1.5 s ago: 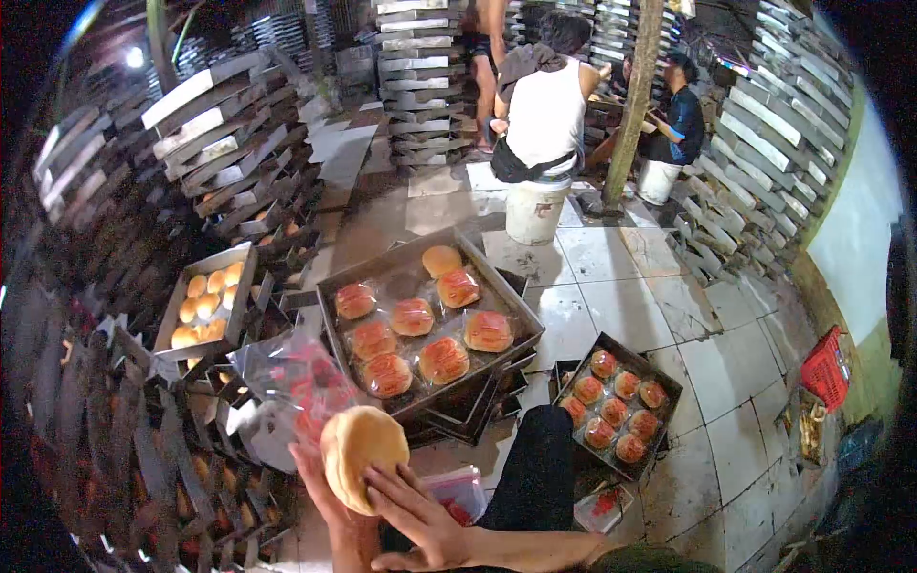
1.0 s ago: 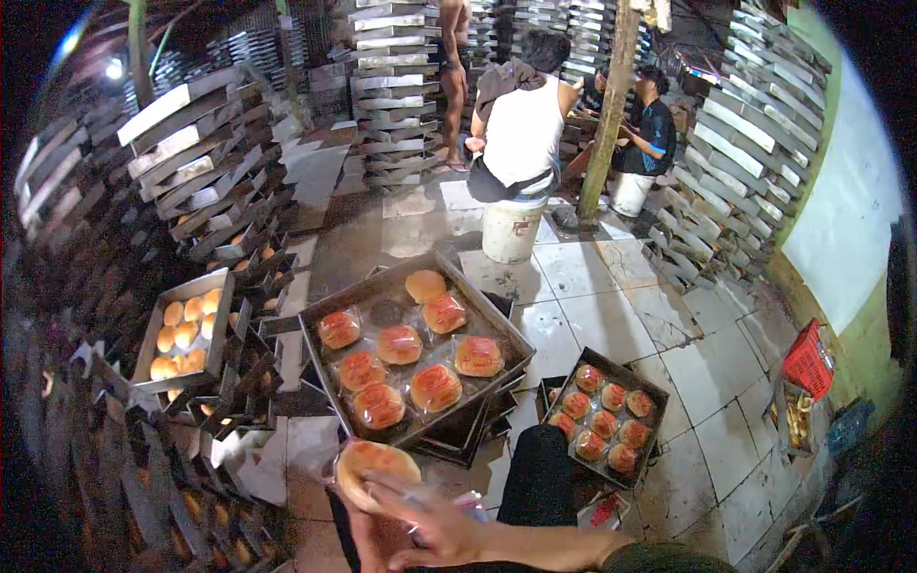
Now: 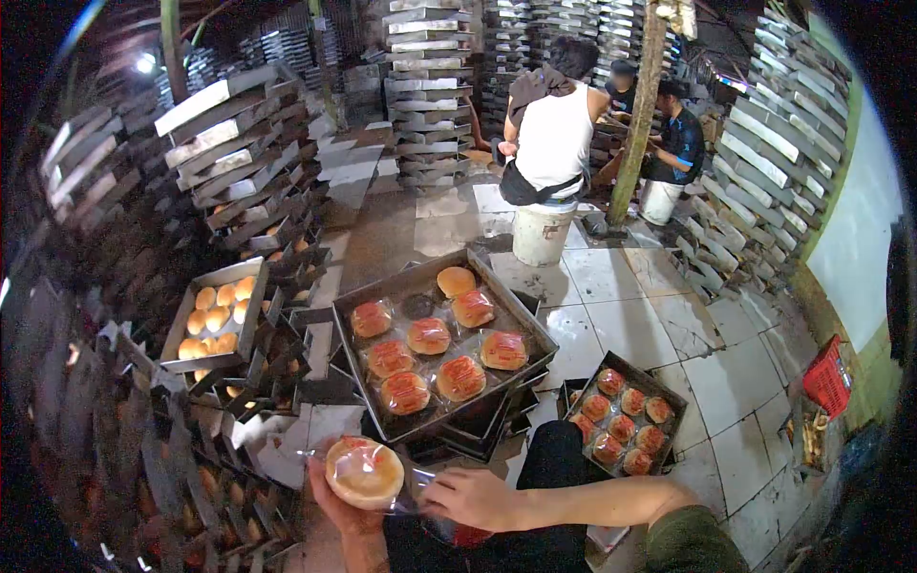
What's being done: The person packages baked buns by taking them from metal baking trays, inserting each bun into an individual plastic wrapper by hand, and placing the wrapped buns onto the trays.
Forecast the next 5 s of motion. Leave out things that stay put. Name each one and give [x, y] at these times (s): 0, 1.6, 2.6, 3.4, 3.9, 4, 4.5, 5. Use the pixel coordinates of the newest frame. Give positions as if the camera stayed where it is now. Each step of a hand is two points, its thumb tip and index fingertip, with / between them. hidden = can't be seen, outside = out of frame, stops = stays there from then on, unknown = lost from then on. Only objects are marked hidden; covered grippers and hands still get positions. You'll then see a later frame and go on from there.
round golden bun: [364, 471] [366, 480] [413, 536] [412, 548] [400, 528] [418, 556] [449, 451] [414, 297]
clear red-printed plastic wrapper: [367, 470] [368, 479] [412, 533] [412, 547] [403, 527] [418, 554] [444, 455] [414, 297]
left hand: [307, 456]/[335, 436] [294, 477]/[317, 459] [354, 548]/[366, 548] [363, 561]/[365, 562] [348, 540]/[343, 538] [371, 566]/[369, 568] [314, 527]/[321, 522] [322, 521]/[317, 512]
right hand: [425, 514]/[427, 496] [418, 521]/[427, 503] [390, 517]/[400, 503] [419, 530]/[426, 527] [418, 508]/[428, 516] [438, 539]/[446, 544] [396, 447]/[404, 384] [434, 423]/[432, 410]

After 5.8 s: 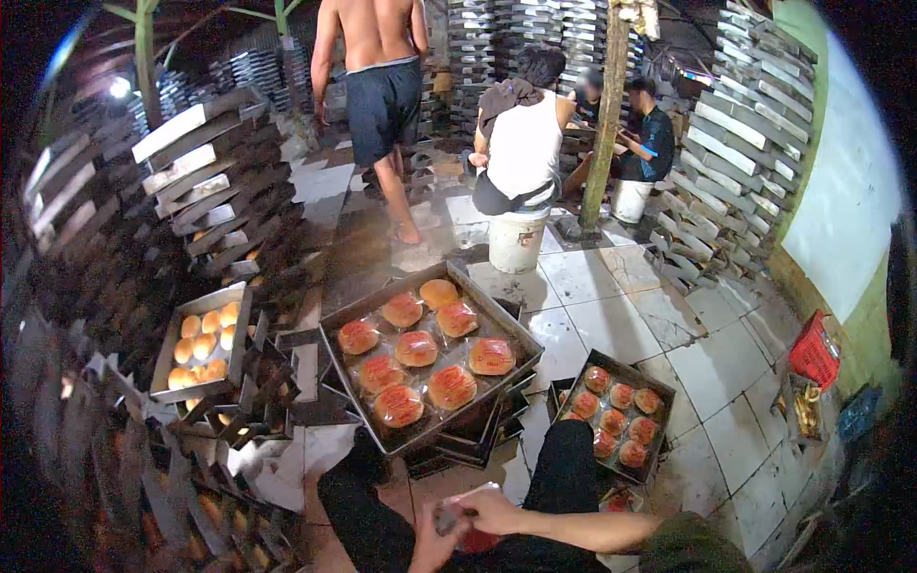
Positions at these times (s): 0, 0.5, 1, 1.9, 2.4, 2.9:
round golden bun: [438, 294] [438, 294] [433, 295] [445, 420] [416, 466] [343, 452]
clear red-printed plastic wrapper: [461, 513] [434, 471] [316, 452] [387, 423] [399, 447] [338, 448]
left hand: [452, 521]/[443, 509] [412, 488]/[406, 494] [335, 454]/[341, 454] [307, 469]/[285, 459] [359, 455]/[389, 431] [303, 455]/[329, 435]
right hand: [469, 513]/[462, 501] [452, 433]/[467, 439] [430, 272]/[448, 279] [448, 430]/[455, 401] [465, 558]/[426, 479] [390, 521]/[382, 516]

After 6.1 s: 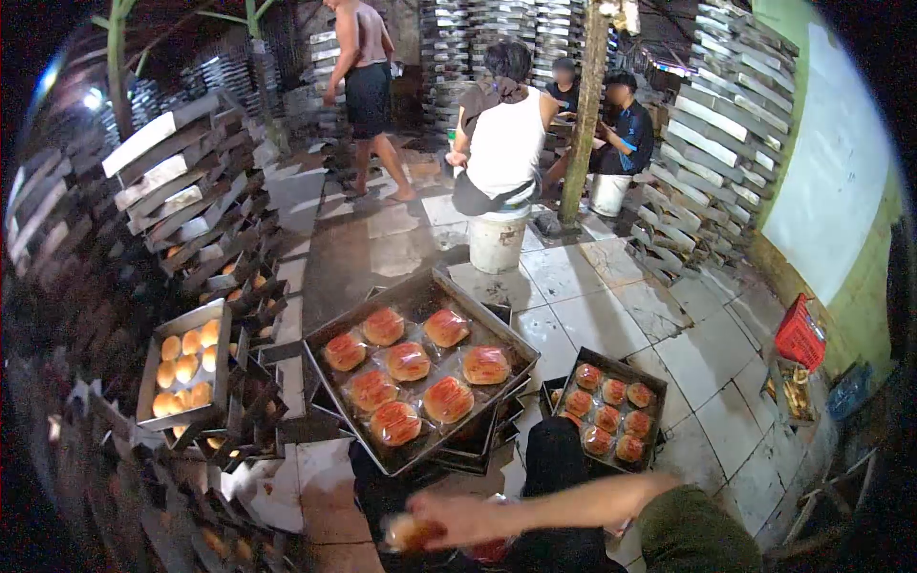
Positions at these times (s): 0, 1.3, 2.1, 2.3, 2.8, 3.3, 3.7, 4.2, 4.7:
round golden bun: [383, 327] [383, 327] [383, 327] [386, 325] [570, 277] [676, 352] [666, 388] [686, 383] [666, 378]
round golden bun: [415, 533] [413, 282] [426, 301] [428, 304] [626, 291] [700, 384] [687, 421] [706, 416] [680, 407]
clear red-printed plastic wrapper: [383, 327] [383, 327] [383, 327] [386, 326] [569, 277] [678, 351] [669, 388] [690, 383] [667, 373]
clear red-printed plastic wrapper: [413, 533] [413, 282] [426, 301] [428, 304] [626, 291] [702, 384] [689, 421] [709, 415] [681, 400]
square metal baking tray: [417, 368] [417, 368] [417, 367] [419, 369] [560, 341] [639, 381] [630, 405] [649, 404] [636, 397]
clear pack of plastic wrappers: [489, 544] [489, 544] [489, 544] [489, 544] [489, 544] [489, 544] [483, 527] [490, 531] [487, 536]
left hand: outside/[377, 571] [389, 447]/[365, 443] [383, 447]/[367, 444] [384, 442]/[368, 437] [481, 386]/[467, 366] [428, 465]/[424, 459] [484, 494]/[466, 494] [503, 527]/[487, 511] [502, 515]/[484, 512]
right hand: [428, 545]/[408, 505] [415, 285]/[418, 268] [490, 316]/[506, 291] [509, 332]/[516, 345] [655, 416]/[654, 398] [667, 454]/[661, 452] [651, 465]/[644, 463] [667, 466]/[660, 458] [646, 450]/[639, 450]

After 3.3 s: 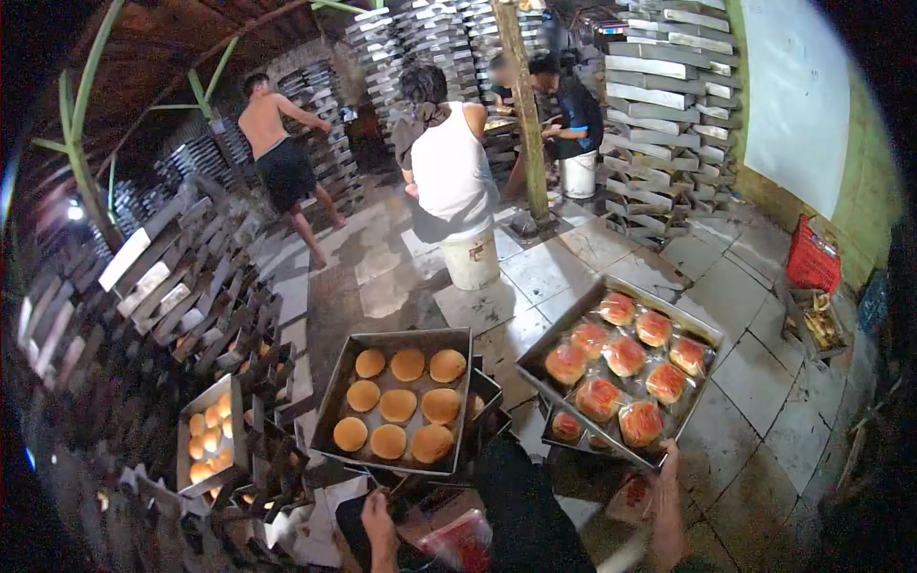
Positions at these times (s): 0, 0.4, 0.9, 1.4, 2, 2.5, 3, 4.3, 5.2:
round golden bun: [653, 328] [639, 374] [665, 362] [654, 357] [644, 374] stops
round golden bun: [688, 357] [667, 405] [693, 393] [674, 383] [656, 399] stops
round golden bun: [388, 441] [388, 441] [388, 441] [388, 441] [388, 441] [388, 441] [388, 441] [388, 441] [407, 434]
clear red-printed plastic wrapper: [653, 328] [637, 376] [663, 364] [649, 353] [643, 371] [643, 369] hidden hidden hidden
clear red-printed plastic wrapper: [688, 357] [666, 406] [692, 394] [669, 379] [655, 396] [658, 397] hidden hidden hidden
clear red-printed plastic wrapper: hidden hidden hidden hidden hidden hidden hidden [387, 513] [371, 497]
square metal baking tray: [623, 367] [607, 399] [629, 393] [625, 384] [610, 394] stops
clear pack of plastic wrappers: [456, 536] [466, 540] [469, 544] [475, 545] [474, 544] [471, 546] [466, 543] stops
left hand: [388, 489]/[389, 484] [453, 510]/[445, 511] [471, 540]/[460, 526] [477, 528]/[463, 526] [481, 529]/[471, 522] [477, 530]/[464, 523] [448, 531]/[447, 525] [386, 521]/[383, 530] [359, 517]/[366, 518]
right hand: [663, 440]/[658, 438] [630, 461]/[624, 459] [653, 457]/[647, 450] [642, 439]/[636, 440] [619, 447]/[619, 455] [625, 440]/[633, 444] [465, 554]/[445, 542] [395, 463]/[410, 462] [370, 413]/[373, 419]

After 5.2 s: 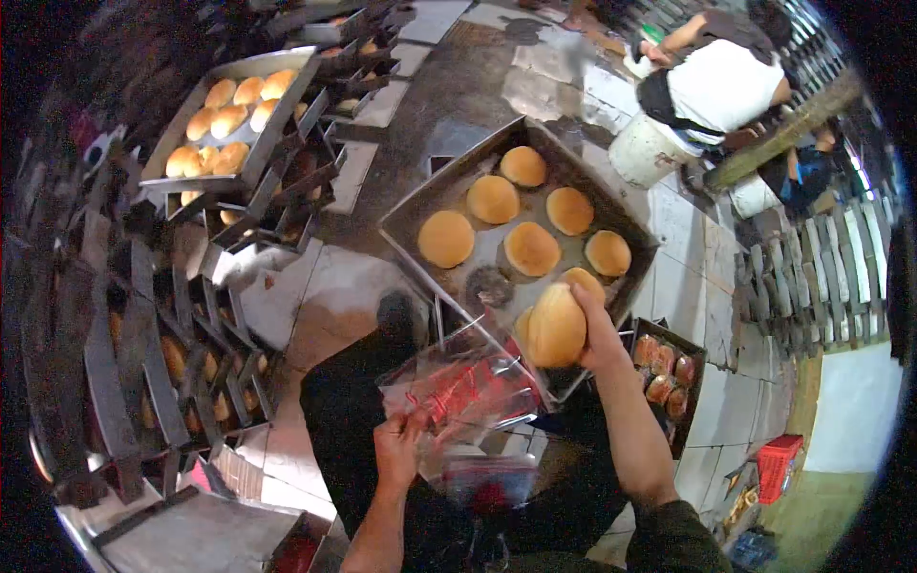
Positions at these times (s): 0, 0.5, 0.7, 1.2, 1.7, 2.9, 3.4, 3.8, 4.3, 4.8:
round golden bun: [556, 325] [513, 460] [503, 470] [394, 384] [459, 426] [423, 525] [415, 454] [396, 446] [483, 373] [489, 299]
clear red-printed plastic wrapper: [458, 390] [485, 430] [498, 458] [395, 379] [451, 417] [423, 520] [416, 451] [396, 446] [483, 373] [492, 298]
left hand: [424, 412]/[428, 412] [475, 469]/[476, 429] [502, 490]/[490, 434] [361, 408]/[395, 376] [450, 453]/[482, 419] [392, 535]/[398, 532] [389, 518]/[385, 517] [350, 487]/[340, 471] [306, 537]/[254, 508] [431, 497]/[422, 476]
right hand: [567, 286]/[551, 286] [593, 519]/[604, 479] outside/[559, 539] [433, 561]/[420, 536] [531, 517]/[533, 501] [472, 545]/[471, 534] [487, 486]/[490, 482] [470, 471]/[473, 473] [476, 412]/[486, 350] [495, 498]/[484, 483]

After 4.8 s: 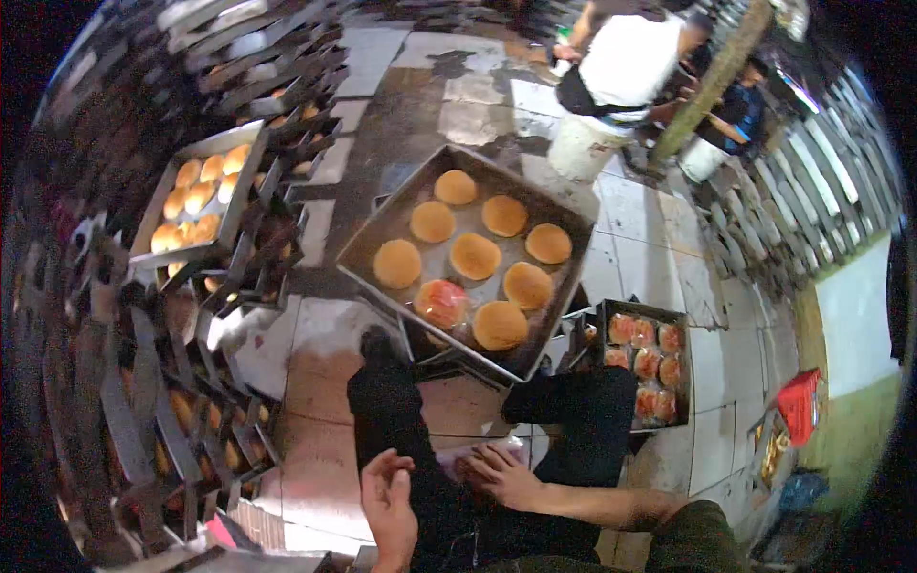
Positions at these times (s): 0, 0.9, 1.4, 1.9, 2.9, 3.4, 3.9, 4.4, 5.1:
round golden bun: [500, 325] [500, 325] [500, 325] [503, 333] [433, 443] [372, 392] [393, 408] [531, 405] [399, 497]
clear red-printed plastic wrapper: hidden [459, 439] [404, 363] [423, 378] [407, 386] [364, 389] [402, 426] [535, 418] [397, 494]
left hand: [401, 469]/[390, 450] [446, 462]/[446, 451] [392, 396]/[404, 405] [397, 398]/[412, 402] [404, 402]/[404, 385] [314, 387]/[343, 365] [321, 406]/[355, 373] [385, 452]/[426, 417] [343, 482]/[348, 485]
right hand: [482, 481]/[468, 468] [518, 408]/[516, 397] [502, 282]/[507, 277] [492, 340]/[493, 298] [443, 549]/[441, 457] [410, 469]/[398, 430] [465, 478]/[463, 462] [538, 460]/[568, 366] [416, 466]/[415, 456]

